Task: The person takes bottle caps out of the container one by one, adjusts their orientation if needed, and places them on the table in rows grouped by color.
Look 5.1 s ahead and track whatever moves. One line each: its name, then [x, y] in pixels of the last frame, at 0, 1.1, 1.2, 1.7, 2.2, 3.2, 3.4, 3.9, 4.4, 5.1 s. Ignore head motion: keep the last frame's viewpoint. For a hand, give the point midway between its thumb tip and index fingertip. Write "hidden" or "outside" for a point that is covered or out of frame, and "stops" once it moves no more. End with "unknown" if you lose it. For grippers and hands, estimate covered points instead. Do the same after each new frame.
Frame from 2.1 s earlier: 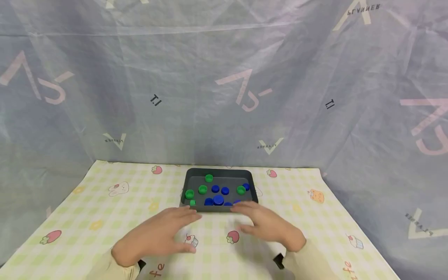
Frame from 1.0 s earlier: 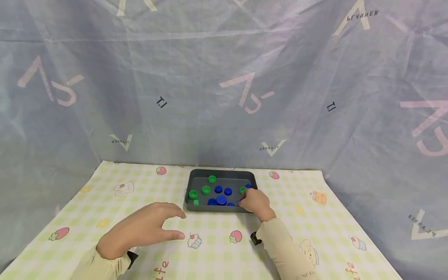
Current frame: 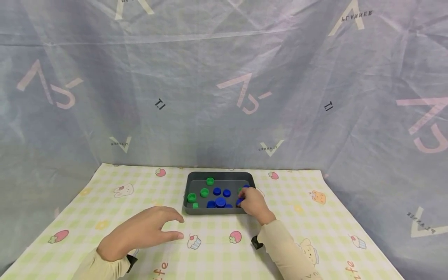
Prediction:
large blue bottle cap: [240, 201] [245, 186] [243, 187] [218, 200] [202, 214] [178, 215] [171, 216] [164, 230] [163, 233] [162, 236]
left hand: [184, 230] [185, 228] [186, 229] [191, 219] [198, 223] [181, 218] [172, 219] [164, 232] [163, 236] [168, 227]
right hand: [240, 202] [245, 186] [242, 187] [218, 196] [206, 211] [203, 213] [214, 201] [231, 185] [238, 182] [241, 181]

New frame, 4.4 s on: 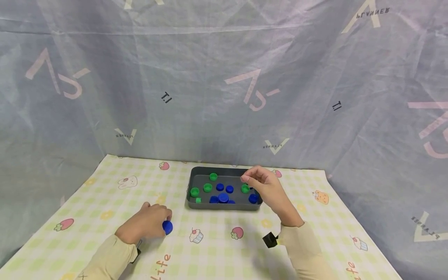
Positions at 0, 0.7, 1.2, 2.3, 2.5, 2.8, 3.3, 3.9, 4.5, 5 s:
blue bottle cap: [253, 198] [253, 198] [253, 198] [252, 200] [250, 200] [248, 201] [249, 199] [262, 174] [254, 172] [233, 184]
left hand: [166, 230] [172, 221] [179, 206] [182, 213] [182, 213] [182, 213] [182, 213] [187, 210] [186, 198] [196, 204]
right hand: [244, 179] [247, 178] [246, 177] [251, 198] [249, 199] [249, 200] [249, 194] [260, 171] [252, 173] [232, 186]

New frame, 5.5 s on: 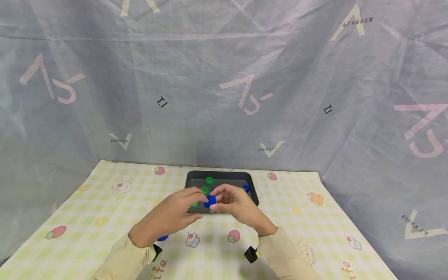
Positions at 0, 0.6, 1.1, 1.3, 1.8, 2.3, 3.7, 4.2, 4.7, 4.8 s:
blue bottle cap: [210, 201] [194, 209] [180, 232] [179, 235] stops
green bottle cap: [241, 191] [241, 191] [241, 191] [241, 191] [241, 191] [241, 191] [241, 191] [240, 193] [243, 179] [244, 177]
left hand: [205, 211] [197, 213] [181, 236] [179, 239] [179, 237] [184, 217] [183, 205] stops
right hand: [212, 203] [208, 205] [215, 201] [218, 198] [222, 195] [228, 188] [232, 201] [237, 196] [242, 179] [243, 177]

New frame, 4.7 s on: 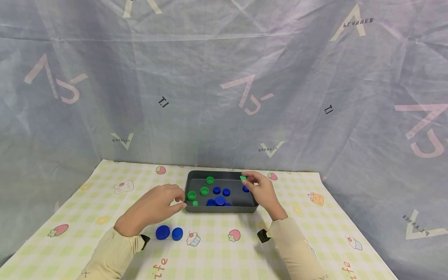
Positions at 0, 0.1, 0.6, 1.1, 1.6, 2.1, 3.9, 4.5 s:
green bottle cap: [244, 178] [244, 177] [240, 178] [225, 184] [202, 204] [192, 210] hidden [154, 251]
left hand: [184, 207] [184, 207] [184, 207] [191, 204] [202, 208] [194, 215] unknown
right hand: [243, 178] [244, 177] [241, 177] [227, 185] [206, 202] [204, 203] [214, 202] [207, 202]

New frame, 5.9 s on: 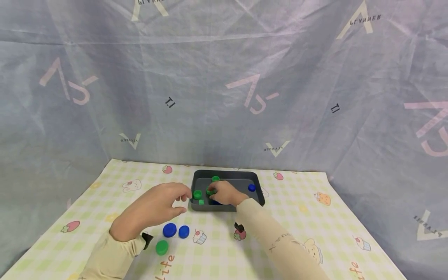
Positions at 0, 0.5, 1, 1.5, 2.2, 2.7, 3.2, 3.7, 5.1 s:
green bottle cap: [210, 191] [208, 194] [205, 196] [213, 188] [217, 191] [208, 202] [204, 205] [178, 209] [172, 251]
left hand: [187, 206] [187, 208] [185, 209] [185, 210] [191, 204] [204, 208] [204, 208] [180, 214] [177, 247]
right hand: [209, 195] [207, 197] [205, 197] [209, 190] [217, 191] [210, 202] [206, 204] [209, 200] [216, 196]

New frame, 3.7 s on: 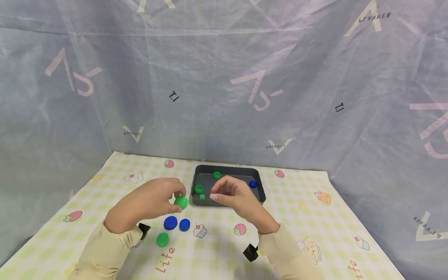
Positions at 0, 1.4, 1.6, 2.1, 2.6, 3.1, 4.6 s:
green bottle cap: [181, 203] [173, 244] [173, 243] [178, 242] stops
left hand: [183, 208] [178, 241] [180, 241] [186, 211] [186, 201] [188, 202] [192, 209]
right hand: [212, 195] [219, 192] [218, 192] [219, 191] [223, 186] [226, 189] [227, 204]

